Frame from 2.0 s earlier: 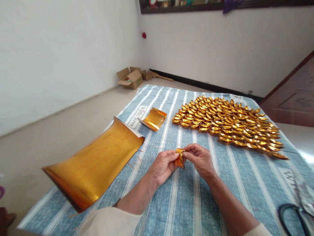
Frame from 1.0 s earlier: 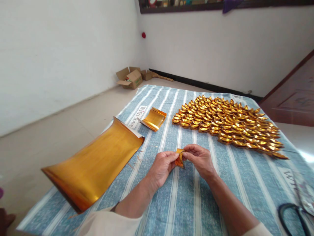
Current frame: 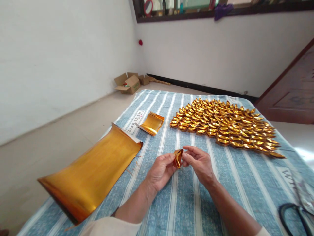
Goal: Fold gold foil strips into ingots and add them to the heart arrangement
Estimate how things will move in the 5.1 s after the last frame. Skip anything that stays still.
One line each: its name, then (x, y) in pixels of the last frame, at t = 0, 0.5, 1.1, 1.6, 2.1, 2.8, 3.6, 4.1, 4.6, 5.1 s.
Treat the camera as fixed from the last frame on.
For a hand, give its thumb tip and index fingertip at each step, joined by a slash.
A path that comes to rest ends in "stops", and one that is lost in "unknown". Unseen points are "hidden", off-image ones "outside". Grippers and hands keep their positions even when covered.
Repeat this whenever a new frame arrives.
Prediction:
right hand: (182, 154)/(182, 149) (181, 156)/(180, 154) (182, 158)/(179, 154) (181, 159)/(179, 154) (182, 159)/(179, 154) (181, 159)/(178, 155) (182, 158)/(177, 157) (182, 158)/(176, 158) (181, 160)/(177, 159) (180, 162)/(177, 159)

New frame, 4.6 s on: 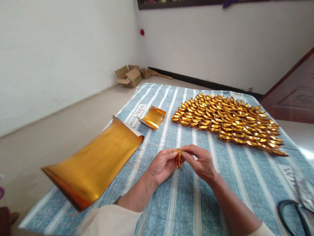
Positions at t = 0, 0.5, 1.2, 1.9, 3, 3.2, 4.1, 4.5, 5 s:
folded gold foil ingot: (179, 158) (178, 158) (179, 158) (175, 147) stops
left hand: (181, 154)/(183, 154) (181, 154)/(183, 153) (180, 153)/(182, 155) (174, 144)/(176, 145) (179, 150)/(181, 147) stops

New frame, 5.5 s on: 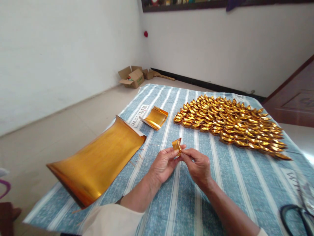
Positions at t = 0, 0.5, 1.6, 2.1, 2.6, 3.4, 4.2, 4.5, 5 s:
folded gold foil ingot: (177, 146) (177, 146) (176, 145) (178, 146) (179, 147) (191, 151) (193, 149) (192, 148) (194, 146)
left hand: (181, 151)/(182, 147) (181, 151)/(182, 147) (180, 150)/(182, 147) (180, 151)/(182, 148) (176, 149)/(176, 149) (177, 151)/(177, 149) (184, 153)/(183, 141) (188, 152)/(190, 138) (192, 149)/(194, 146)
right hand: (181, 154)/(178, 154) (182, 154)/(178, 156) (181, 154)/(178, 154) (183, 153)/(181, 153) (184, 154)/(182, 154) (197, 155)/(196, 160) (210, 160)/(211, 162) (198, 200)/(196, 191) (195, 207)/(187, 194)

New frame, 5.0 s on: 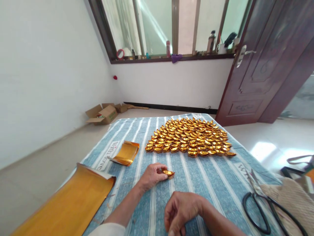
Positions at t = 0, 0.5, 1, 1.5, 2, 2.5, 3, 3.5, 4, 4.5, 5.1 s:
folded gold foil ingot: (168, 173) (179, 155) (182, 153) (183, 152) (182, 155) (174, 153) stops
small gold foil sheet with white back: (126, 153) (126, 153) (126, 153) (126, 153) (126, 153) (126, 153) (125, 161) (127, 171) (127, 173) (128, 190) (134, 197)
left hand: (167, 177)/(169, 172) (178, 158)/(180, 155) (179, 154)/(181, 148) (180, 155)/(181, 151) (181, 156)/(180, 153) (154, 160)/(154, 158) (148, 172)/(140, 169) (149, 188)/(143, 180) (149, 194)/(143, 183) (150, 220)/(147, 202) outside/(153, 215)
right hand: outside/(167, 235) outside/(165, 234) outside/(165, 234) outside/(165, 233) outside outside outside outside (159, 223)/(163, 219) (146, 175)/(145, 174) (147, 175)/(149, 178)

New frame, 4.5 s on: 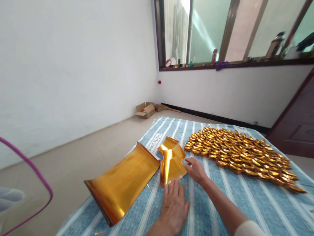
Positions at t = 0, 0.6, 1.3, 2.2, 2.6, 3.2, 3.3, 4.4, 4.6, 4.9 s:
small gold foil sheet with white back: (173, 170) (179, 177) (192, 182) (200, 179) (208, 176) (216, 189) (217, 190) (215, 184) (217, 183) (212, 182)
left hand: (188, 202)/(184, 187) (191, 217)/(190, 200) (180, 183)/(174, 174) (189, 187)/(186, 183) (195, 178)/(194, 176) (195, 188)/(204, 183) (195, 190)/(206, 186) (201, 185)/(203, 185) (205, 194)/(211, 184) (221, 225)/(224, 206)
right hand: (185, 164)/(183, 164) (186, 165)/(187, 168) (200, 182)/(204, 187) (210, 181)/(213, 186) (218, 179)/(216, 180) (232, 199)/(221, 192) (232, 199)/(221, 192) (227, 195)/(225, 198) (226, 193)/(226, 199) (225, 193)/(226, 198)

